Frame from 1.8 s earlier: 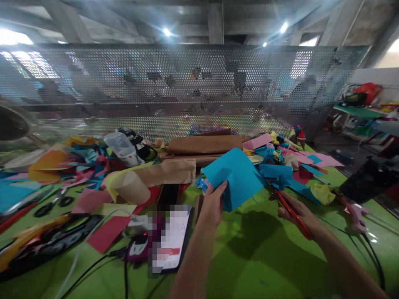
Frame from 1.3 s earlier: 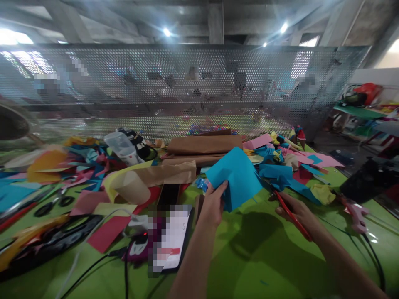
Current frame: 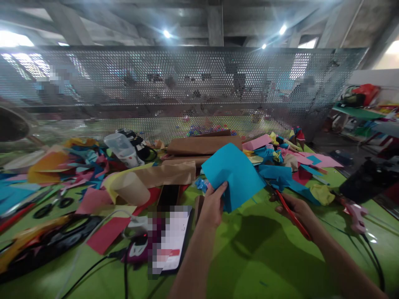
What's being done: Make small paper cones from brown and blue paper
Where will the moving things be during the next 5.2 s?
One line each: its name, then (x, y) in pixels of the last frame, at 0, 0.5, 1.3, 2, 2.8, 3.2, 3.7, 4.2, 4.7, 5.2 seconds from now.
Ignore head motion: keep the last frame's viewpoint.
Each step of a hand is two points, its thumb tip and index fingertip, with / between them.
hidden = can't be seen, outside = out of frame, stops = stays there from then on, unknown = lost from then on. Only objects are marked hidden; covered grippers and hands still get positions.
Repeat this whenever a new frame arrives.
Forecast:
blue paper sheet: (233, 176) (237, 180) (238, 181) (239, 180) (237, 179) (241, 181) (241, 181) (242, 181) (241, 181) (238, 180)
left hand: (227, 181)/(222, 176) (228, 182)/(224, 175) (231, 183)/(228, 178) stops
right hand: (273, 208)/(270, 201) (275, 209)/(269, 200) (274, 207)/(270, 200) (275, 208)/(271, 199) (276, 209)/(270, 200) (277, 206)/(272, 200) (276, 204)/(273, 203) (276, 202)/(272, 202) (280, 205)/(271, 199) (281, 204)/(271, 200)

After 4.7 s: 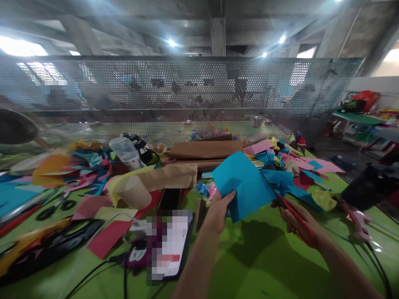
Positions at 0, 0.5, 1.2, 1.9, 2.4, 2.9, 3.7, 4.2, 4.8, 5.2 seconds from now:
blue paper sheet: (243, 185) (240, 185) (236, 183) (243, 186) (247, 189) (249, 191) (250, 191) stops
left hand: (236, 190)/(233, 180) (235, 189)/(232, 181) (231, 187)/(229, 178) (234, 189)/(232, 180) (238, 192)/(236, 184) (239, 193)/(236, 184) (243, 195)/(241, 187) stops
right hand: (281, 210)/(273, 204) (282, 210)/(272, 206) (282, 210)/(270, 211) (288, 209)/(272, 212) (289, 205)/(279, 215) unknown

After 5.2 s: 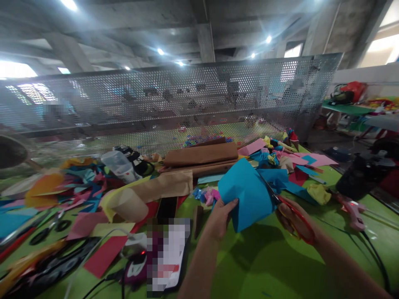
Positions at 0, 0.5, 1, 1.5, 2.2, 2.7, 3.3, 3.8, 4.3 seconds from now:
blue paper sheet: (246, 194) (246, 194) (246, 195) (249, 197) (251, 199) (252, 201) (247, 195) (257, 200) (263, 250)
scissors with red and yellow handles: (281, 204) (280, 205) (281, 205) (281, 205) (282, 204) (283, 201) (295, 188) (306, 198) (306, 198)
left hand: (239, 198)/(238, 189) (240, 198)/(238, 189) (240, 198)/(239, 192) (242, 201)/(242, 195) (244, 202)/(243, 193) (247, 204)/(246, 196) (241, 201)/(240, 193) (254, 207)/(250, 197) outside
right hand: (279, 203)/(278, 213) (277, 204)/(275, 210) (278, 204)/(271, 204) (278, 202)/(272, 203) (276, 203)/(277, 207) (278, 200)/(273, 197) (293, 195)/(293, 185) (300, 215)/(290, 197) (301, 266)/(281, 264)

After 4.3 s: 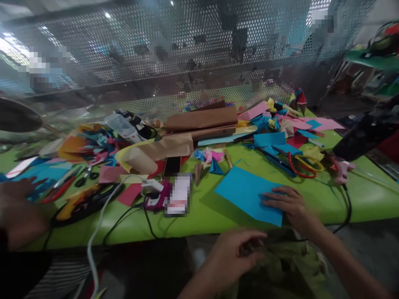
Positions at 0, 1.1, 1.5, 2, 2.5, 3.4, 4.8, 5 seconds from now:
blue paper sheet: (251, 194) (248, 191) (248, 190) (249, 190) (251, 189) (251, 190) (244, 188) (245, 187)
left hand: (264, 252)/(268, 234) (239, 198)/(240, 201) (238, 197)/(239, 201) (237, 196)/(238, 201) (238, 197)/(238, 202) (236, 198)/(237, 202) (261, 219)/(265, 197) (262, 221)/(263, 199)
right hand: (280, 205)/(263, 203) (280, 191)/(277, 188) (278, 188)/(276, 187) (279, 188)/(277, 185) (283, 189)/(279, 182) (283, 187)/(278, 182) (284, 190)/(272, 186) (280, 197)/(269, 189)

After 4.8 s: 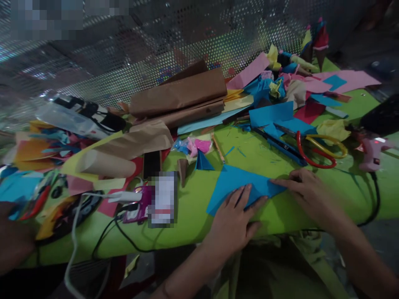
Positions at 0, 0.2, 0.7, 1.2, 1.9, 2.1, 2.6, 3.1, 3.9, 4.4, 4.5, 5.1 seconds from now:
blue paper sheet: (240, 186) (240, 185) (239, 186) (238, 190) (236, 192) (235, 192) (234, 194) (244, 199) (259, 203) (273, 201) (271, 195) (254, 215)
left hand: (261, 224)/(266, 197) (262, 225)/(263, 199) (255, 228)/(259, 201) (232, 242)/(233, 214) (227, 243)/(228, 217) (224, 243)/(226, 218) (226, 243)/(227, 219) (240, 242)/(238, 212) (251, 214)/(252, 192) (248, 213)/(262, 197) (256, 223)/(266, 203) (235, 239)/(246, 217)
right hand: (290, 185)/(274, 180) (286, 199)/(270, 189) (290, 211)/(279, 191) (281, 215)/(268, 197) (250, 237)/(233, 218) (268, 223)/(254, 204) (284, 217)/(270, 200) (291, 234)/(274, 233) (243, 264)/(233, 258) (285, 230)/(274, 209) (282, 230)/(273, 208) (293, 231)/(272, 215)

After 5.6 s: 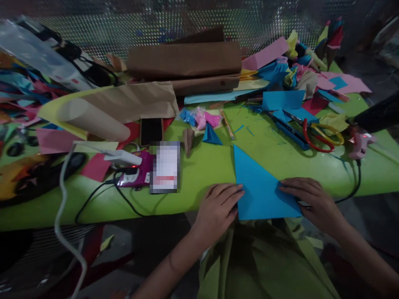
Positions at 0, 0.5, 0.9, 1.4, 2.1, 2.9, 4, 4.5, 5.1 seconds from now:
blue paper sheet: (260, 191) (259, 187) (255, 174) (257, 175) (255, 173) (257, 171) (265, 172) (256, 177) (256, 178)
left hand: (235, 204)/(246, 193) (235, 193)/(242, 194) (238, 189)/(237, 191) (239, 185)/(238, 189) (258, 202)/(266, 189) (265, 212)/(267, 190) (258, 184)/(260, 162) (244, 191)/(255, 189) (254, 200)/(260, 189)
right hand: (295, 198)/(280, 190) (295, 194)/(283, 190) (288, 188)/(293, 192) (285, 184)/(291, 188) (282, 184)/(290, 189) (272, 209)/(265, 192) (308, 171)/(303, 161) (293, 140)/(293, 131) (292, 144)/(289, 135)

